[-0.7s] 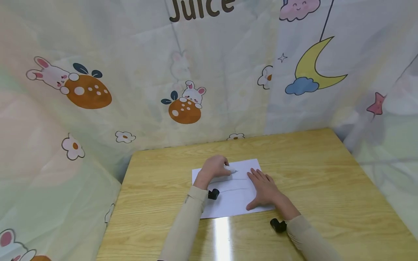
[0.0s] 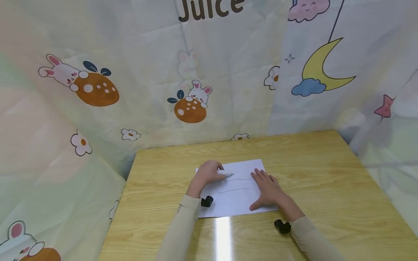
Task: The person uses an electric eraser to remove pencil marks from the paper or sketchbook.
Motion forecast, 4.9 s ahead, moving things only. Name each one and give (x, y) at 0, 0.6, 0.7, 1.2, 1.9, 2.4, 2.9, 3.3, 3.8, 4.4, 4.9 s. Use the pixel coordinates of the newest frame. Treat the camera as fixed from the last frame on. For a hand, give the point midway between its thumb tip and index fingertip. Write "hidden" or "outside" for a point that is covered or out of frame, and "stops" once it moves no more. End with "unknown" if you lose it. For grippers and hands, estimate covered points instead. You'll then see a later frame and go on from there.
white electric eraser: (224, 173) (200, 184) (199, 186) (199, 184) (201, 184) (203, 182) stops
left hand: (225, 175) (202, 187) (200, 188) (201, 187) (202, 185) stops

